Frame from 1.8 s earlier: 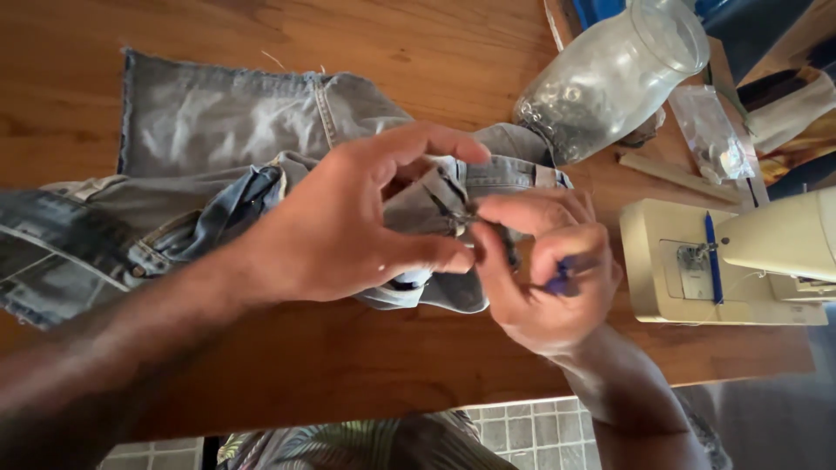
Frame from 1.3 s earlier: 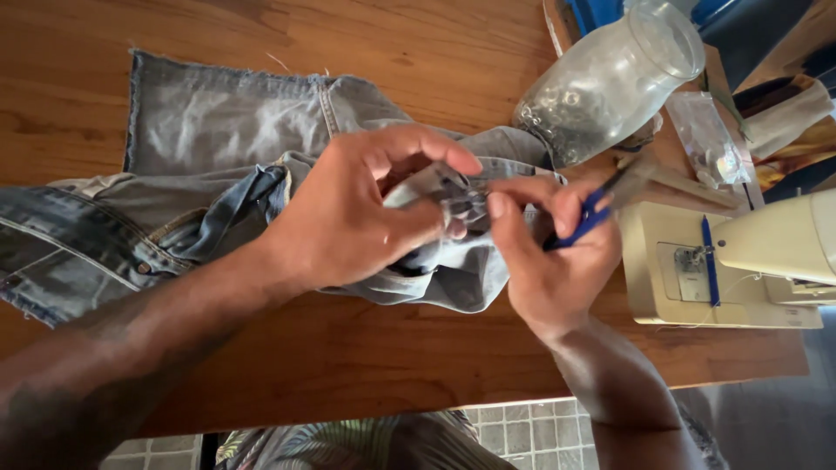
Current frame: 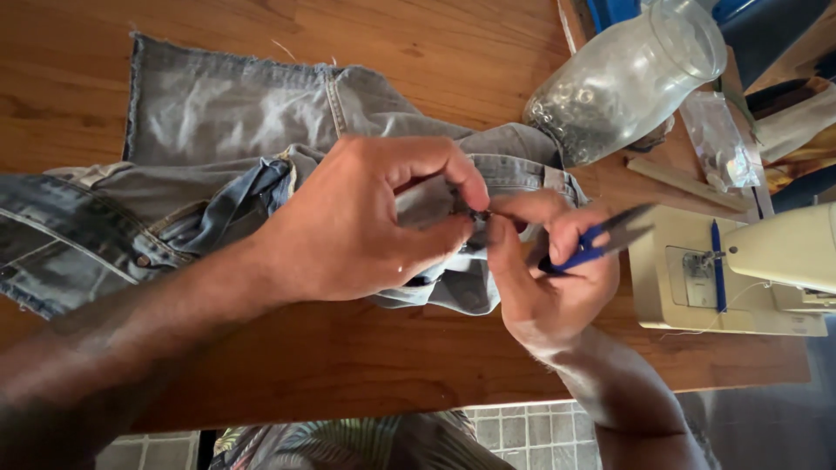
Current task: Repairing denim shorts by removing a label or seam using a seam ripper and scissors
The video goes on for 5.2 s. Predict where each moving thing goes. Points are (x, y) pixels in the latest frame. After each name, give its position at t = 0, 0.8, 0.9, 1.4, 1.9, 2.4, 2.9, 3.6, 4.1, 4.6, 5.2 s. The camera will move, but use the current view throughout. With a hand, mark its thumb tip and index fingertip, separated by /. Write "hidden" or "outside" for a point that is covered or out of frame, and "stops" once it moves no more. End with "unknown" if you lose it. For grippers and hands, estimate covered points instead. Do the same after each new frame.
grey denim shorts: (290, 162) (295, 153) (292, 152) (277, 141) (250, 149) (273, 146) (259, 152) (278, 160) (304, 160) (311, 169) (313, 168)
blue-handled thread snips: (594, 242) (586, 215) (592, 230) (463, 268) (469, 274) (466, 266) (471, 268) (486, 280) (515, 255) hidden hidden
left hand: (460, 223)/(478, 211) (441, 246)/(475, 216) (441, 251)/(474, 223) (442, 256)/(461, 212) (439, 267)/(466, 214) (446, 278)/(476, 226) (444, 280)/(475, 230) (457, 267)/(490, 214) (495, 273)/(474, 241) (516, 278)/(473, 298) (504, 278)/(427, 288)
right hand: (499, 226)/(559, 248) (502, 226)/(555, 238) (509, 232)/(554, 249) (484, 306)/(459, 289) (488, 276)/(451, 309) (475, 271)/(449, 285) (480, 278)/(471, 318) (497, 285)/(483, 326) (517, 280)/(517, 329) (494, 286)/(495, 327) (489, 297)/(493, 294)

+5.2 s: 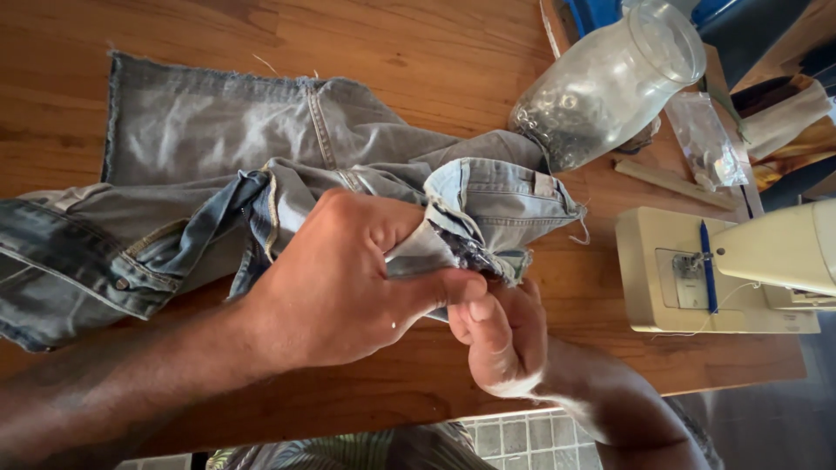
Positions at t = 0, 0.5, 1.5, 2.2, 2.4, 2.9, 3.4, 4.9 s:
grey denim shorts: (290, 180) (280, 156) (263, 180) (250, 184) (247, 186) (258, 184) (256, 189) (231, 166)
blue-handled thread snips: hidden (480, 266) (466, 276) (467, 279) (465, 277) (461, 278) (462, 275) (467, 284)
left hand: (486, 287)/(407, 299) (431, 258)/(397, 264) (434, 309)/(447, 296) (423, 329)/(456, 311) (421, 335)/(456, 316) (418, 338)/(453, 315) (426, 338)/(448, 316) (421, 278)/(452, 259)
right hand: (475, 305)/(477, 302) (497, 274)/(500, 316) (474, 282)/(506, 319) (482, 289)/(500, 324) (476, 287)/(492, 325) (469, 294)/(482, 326) (470, 285)/(472, 299) (480, 291)/(508, 333)

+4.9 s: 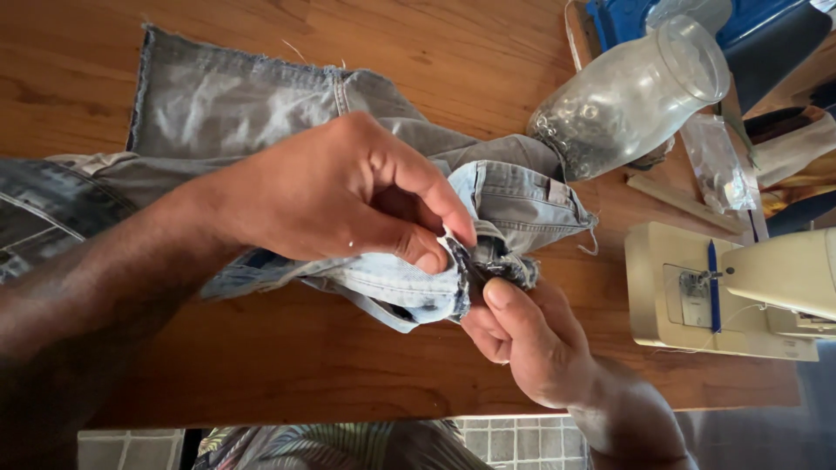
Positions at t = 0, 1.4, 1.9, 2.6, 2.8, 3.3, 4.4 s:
grey denim shorts: (268, 136) (294, 140) (322, 147) (321, 129) stops
blue-handled thread snips: (481, 278) (501, 266) (602, 267) (577, 259) (559, 244) (612, 234) (495, 234)
left hand: (443, 264)/(474, 248) (464, 251)/(484, 183) (455, 223)/(506, 173) (467, 221)/(465, 230) (454, 224)/(458, 234) (443, 233)/(454, 229) (473, 198)/(483, 202)
right hand: (494, 286)/(517, 330) (515, 274)/(515, 318) (506, 229)/(557, 266) (485, 239)/(550, 259) (484, 240)/(545, 248) (513, 231)/(579, 248) (512, 249)/(495, 279)

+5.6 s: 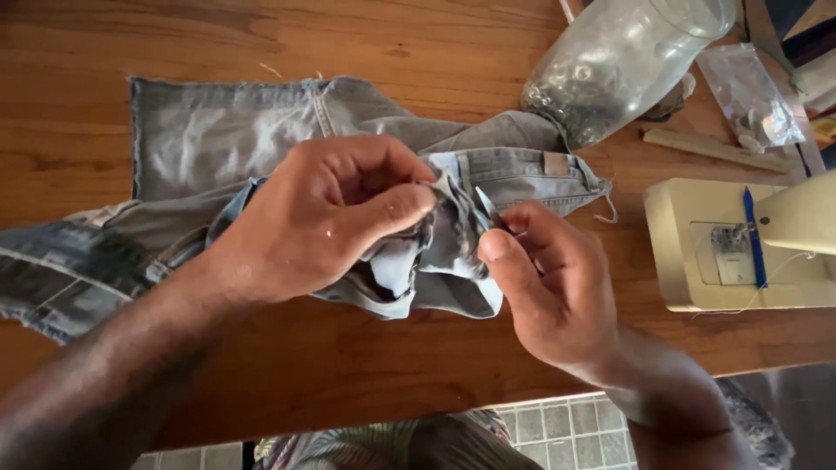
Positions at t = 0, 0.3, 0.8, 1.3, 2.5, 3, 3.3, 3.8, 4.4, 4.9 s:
grey denim shorts: (268, 159) (268, 161) (276, 168) (276, 169) (277, 179) (277, 179) (287, 178) (301, 175) stops
blue-handled thread snips: (492, 217) (477, 273) (481, 262) (480, 262) (494, 277) (493, 277) hidden hidden hidden (481, 242)
left hand: (427, 195)/(436, 212) (429, 195)/(439, 203) (443, 215)/(457, 214) (445, 219)/(453, 210) (461, 260)/(477, 236) (460, 259)/(476, 216) (475, 255)/(458, 248) (482, 261)/(463, 253) (474, 252)/(448, 257) (462, 224)/(469, 223)
right hand: (490, 239)/(493, 261) (491, 290)/(461, 322) (486, 234)/(473, 284) (481, 247)/(499, 309) (494, 251)/(492, 292) (484, 263)/(496, 247) (490, 237)/(497, 280) (486, 266)/(488, 305) (483, 259)/(483, 309) (492, 240)/(484, 278)

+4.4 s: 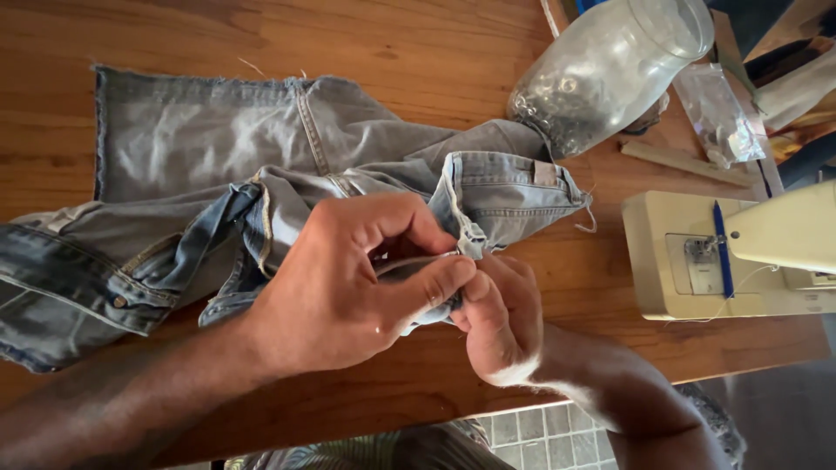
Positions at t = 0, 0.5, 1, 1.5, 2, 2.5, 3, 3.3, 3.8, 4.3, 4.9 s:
blue-handled thread snips: hidden (472, 256) (473, 253) (474, 250) (480, 263) (479, 248) (475, 239) (475, 237) hidden hidden (474, 247)
left hand: (467, 268)/(440, 273) (455, 239)/(461, 237) (460, 250)/(456, 248) (436, 213)/(452, 225) (441, 212)/(457, 218) (442, 211)/(460, 216) (443, 217)/(463, 219) (445, 217)/(464, 220) (465, 244)/(447, 270) (463, 248)/(446, 271) (458, 257)/(425, 273)
right hand: (475, 274)/(472, 324) (484, 255)/(474, 293) (473, 262)/(475, 292) (497, 252)/(467, 296) (484, 249)/(474, 289) (492, 237)/(493, 278) (490, 238)/(498, 285) (489, 239)/(492, 284) (476, 257)/(491, 294) (476, 260)/(488, 298) (492, 253)/(460, 244)

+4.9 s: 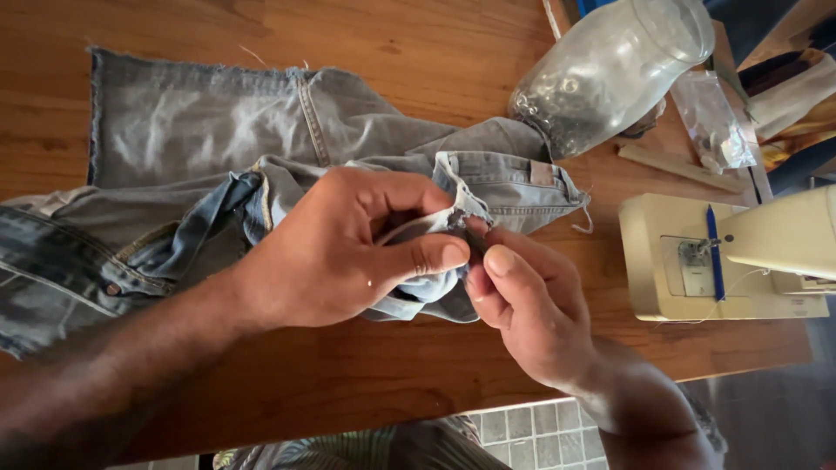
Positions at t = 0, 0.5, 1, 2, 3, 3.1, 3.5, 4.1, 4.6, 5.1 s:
grey denim shorts: (280, 174) (280, 177) (278, 178) (283, 178) (294, 171) (299, 167) (309, 167) stops
left hand: (465, 251)/(431, 268) (466, 265)/(436, 270) (470, 277)/(456, 274) (474, 244)/(450, 280) (467, 255)/(459, 253) (474, 256)/(445, 269) (465, 266)/(467, 245) (465, 249)/(447, 272) (474, 249)/(465, 267) (473, 277)/(462, 265)
right hand: (494, 251)/(461, 242) (499, 255)/(491, 302) (494, 261)/(491, 302) (482, 267)/(488, 311) (470, 260)/(463, 290) (476, 267)/(490, 269) (489, 261)/(470, 300) (475, 257)/(493, 297) (481, 256)/(480, 292) (486, 256)/(480, 298)

